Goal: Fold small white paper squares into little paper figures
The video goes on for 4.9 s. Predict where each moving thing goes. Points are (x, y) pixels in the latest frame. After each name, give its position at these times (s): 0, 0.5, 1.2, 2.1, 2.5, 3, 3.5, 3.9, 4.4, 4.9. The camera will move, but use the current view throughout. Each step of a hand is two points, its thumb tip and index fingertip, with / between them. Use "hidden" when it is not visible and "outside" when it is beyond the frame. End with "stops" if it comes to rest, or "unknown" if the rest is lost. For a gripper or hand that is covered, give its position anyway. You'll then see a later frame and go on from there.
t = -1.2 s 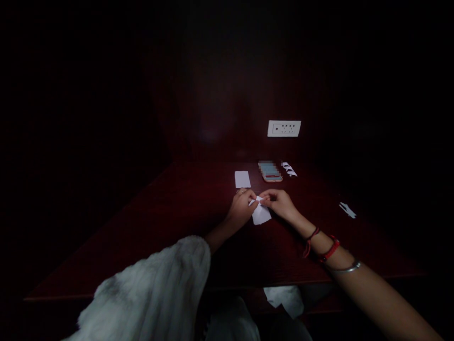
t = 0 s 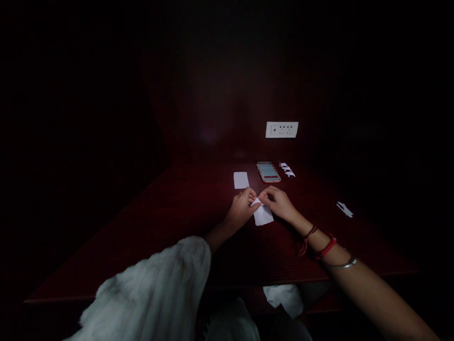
left hand: (259, 203)/(257, 198) (255, 199)/(255, 197) (257, 203)/(258, 197) (260, 205)/(258, 186) (256, 201)/(254, 186) (255, 202)/(255, 192) (247, 196)/(253, 195) (255, 210)/(260, 202) (258, 214)/(262, 210) (254, 208)/(259, 207)
right hand: (262, 197)/(261, 199) (263, 201)/(260, 199) (262, 199)/(259, 201) (260, 199)/(259, 201) (265, 199)/(266, 201) (266, 199)/(268, 201) (264, 205)/(261, 196) (268, 198)/(268, 187) (270, 201)/(271, 187) (267, 204)/(266, 192)

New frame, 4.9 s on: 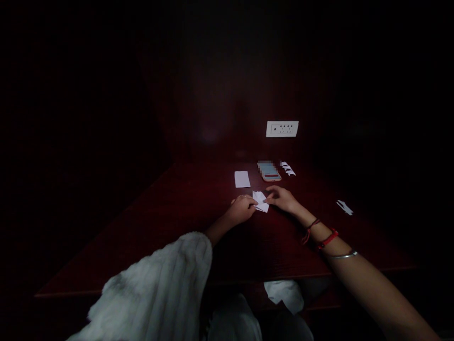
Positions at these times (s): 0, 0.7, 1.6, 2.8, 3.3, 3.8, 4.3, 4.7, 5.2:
left hand: (254, 206)/(259, 205) (256, 209)/(256, 188) (256, 209)/(255, 186) (255, 208)/(253, 184) (255, 207)/(254, 184) (256, 207)/(252, 186) (255, 209)/(252, 191) stops
right hand: (267, 201)/(266, 191) (264, 203)/(259, 192) (263, 199)/(263, 203) (263, 199)/(264, 202) (262, 201)/(260, 205) (263, 205)/(259, 206) (261, 204)/(262, 208) (263, 201)/(260, 200) (263, 196)/(256, 188)

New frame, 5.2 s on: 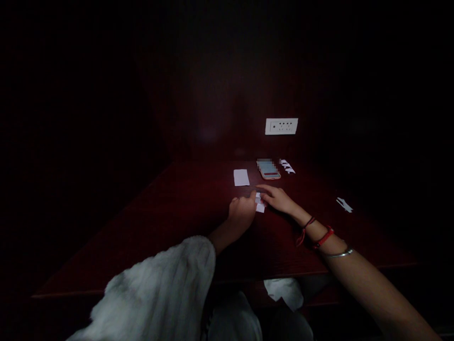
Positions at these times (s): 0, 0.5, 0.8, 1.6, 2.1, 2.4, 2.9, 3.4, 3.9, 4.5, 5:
small white folded paper: (260, 203) (259, 203) (258, 204) (256, 205) (255, 206) (256, 207) (254, 204) (254, 194) (257, 194) (256, 189) (256, 185)
left hand: (256, 204)/(254, 194) (258, 203)/(254, 200) (258, 203)/(250, 198) (249, 202)/(247, 197) (250, 203)/(249, 199) (249, 203)/(249, 200) (248, 203)/(251, 200) (250, 199)/(253, 193) (260, 202)/(257, 192) (253, 193)/(255, 190) (255, 191)/(258, 188)
right hand: (263, 195)/(256, 187) (262, 196)/(256, 197) (261, 199)/(257, 198) (257, 201)/(258, 202) (257, 204)/(255, 200) (259, 204)/(255, 203) (257, 205)/(255, 198) (261, 194)/(258, 193) (263, 191)/(260, 192) stops

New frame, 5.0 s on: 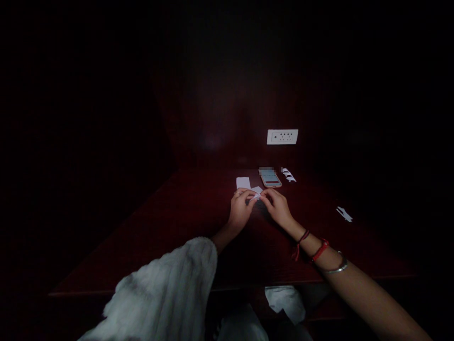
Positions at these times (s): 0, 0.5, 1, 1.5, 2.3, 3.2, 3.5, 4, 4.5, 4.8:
small white folded paper: (257, 193) (257, 195) (259, 199) (258, 197) (258, 202) (259, 204) (259, 206) (260, 205) (259, 201) (260, 201)
right hand: (263, 197)/(261, 198) (264, 198)/(260, 194) (264, 200)/(260, 198) (264, 200)/(260, 197) (266, 202)/(260, 199) (262, 202)/(262, 202) (262, 203)/(260, 204) (262, 204)/(261, 205) stops

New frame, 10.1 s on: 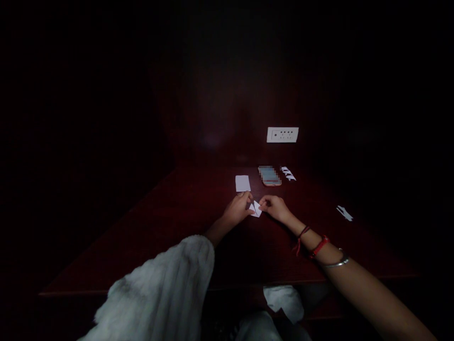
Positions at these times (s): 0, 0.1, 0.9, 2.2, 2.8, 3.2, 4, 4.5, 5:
left hand: (253, 213)/(254, 199) (253, 213)/(257, 202) (254, 212)/(257, 206) (253, 211)/(257, 210) (254, 223)/(264, 217) (254, 225)/(264, 215) (247, 219)/(260, 218) (250, 217)/(258, 217) (254, 218)/(259, 214)
right hand: (261, 207)/(259, 206) (261, 207)/(259, 205) (263, 208)/(260, 206) (262, 209)/(260, 203) (262, 207)/(261, 208) (261, 207)/(261, 207) (266, 216)/(259, 215) (266, 216)/(261, 218) (269, 216)/(262, 218)

